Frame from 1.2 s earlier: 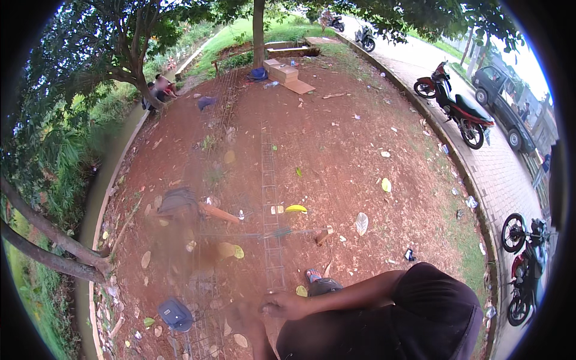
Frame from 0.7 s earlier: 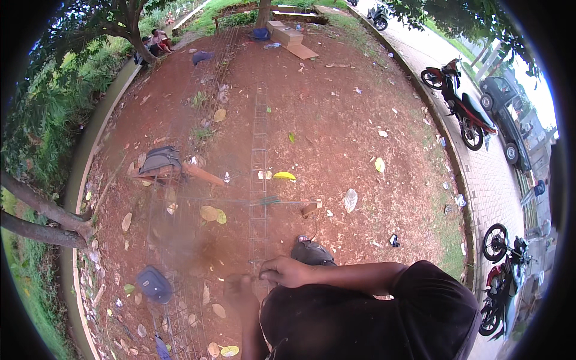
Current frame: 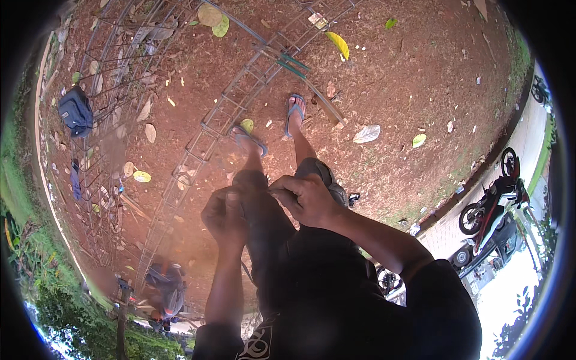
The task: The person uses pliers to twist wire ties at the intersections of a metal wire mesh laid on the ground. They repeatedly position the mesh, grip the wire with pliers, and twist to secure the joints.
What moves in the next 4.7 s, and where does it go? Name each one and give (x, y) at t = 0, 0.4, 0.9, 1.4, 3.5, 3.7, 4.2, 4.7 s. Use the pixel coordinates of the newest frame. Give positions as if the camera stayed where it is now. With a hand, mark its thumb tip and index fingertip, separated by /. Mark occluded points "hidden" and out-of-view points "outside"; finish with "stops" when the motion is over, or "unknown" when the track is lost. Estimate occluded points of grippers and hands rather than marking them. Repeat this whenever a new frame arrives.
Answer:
thin wire tie: (266, 191) (282, 127) (250, 104) (250, 104) hidden hidden (248, 105) (249, 106)
left hand: (232, 192)/(240, 193) (255, 130)/(244, 124) (249, 107)/(245, 109) (239, 101)/(244, 107) (247, 113)/(243, 112) (245, 112)/(240, 111) (237, 108)/(242, 109) (239, 100)/(245, 101)
right hand: (276, 194)/(274, 192) (285, 133)/(282, 133) (255, 105)/(253, 103) (254, 105)/(253, 102) (253, 108)/(253, 107) (251, 111)/(251, 110) stops

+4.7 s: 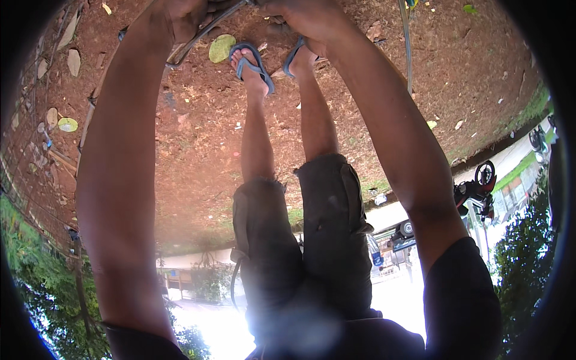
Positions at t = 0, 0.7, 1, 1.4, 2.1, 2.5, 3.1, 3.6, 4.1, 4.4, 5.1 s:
green-handled pliers: outside outside outside outside outside outside outside outside outside outside (295, 27)
thin wire tie: (251, 3) (250, 2) (248, 2) (253, 2) hidden hidden (238, 6) outside (250, 2) stops
left hand: outside outside (208, 1)/(219, 1) (228, 33)/(243, 1) (236, 22)/(231, 2) (238, 13)/(236, 3) (231, 8)/(233, 2) (232, 5)/outside (227, 46)/(213, 40) (314, 48)/(308, 47) (297, 36)/(312, 67)
right hand: (262, 13)/(265, 17) (250, 12)/(261, 15) (251, 12)/(262, 16) outside (268, 5)/outside (258, 15)/outside (258, 10)/outside (268, 17)/outside outside (417, 23)/(412, 16) (336, 43)/(357, 44)

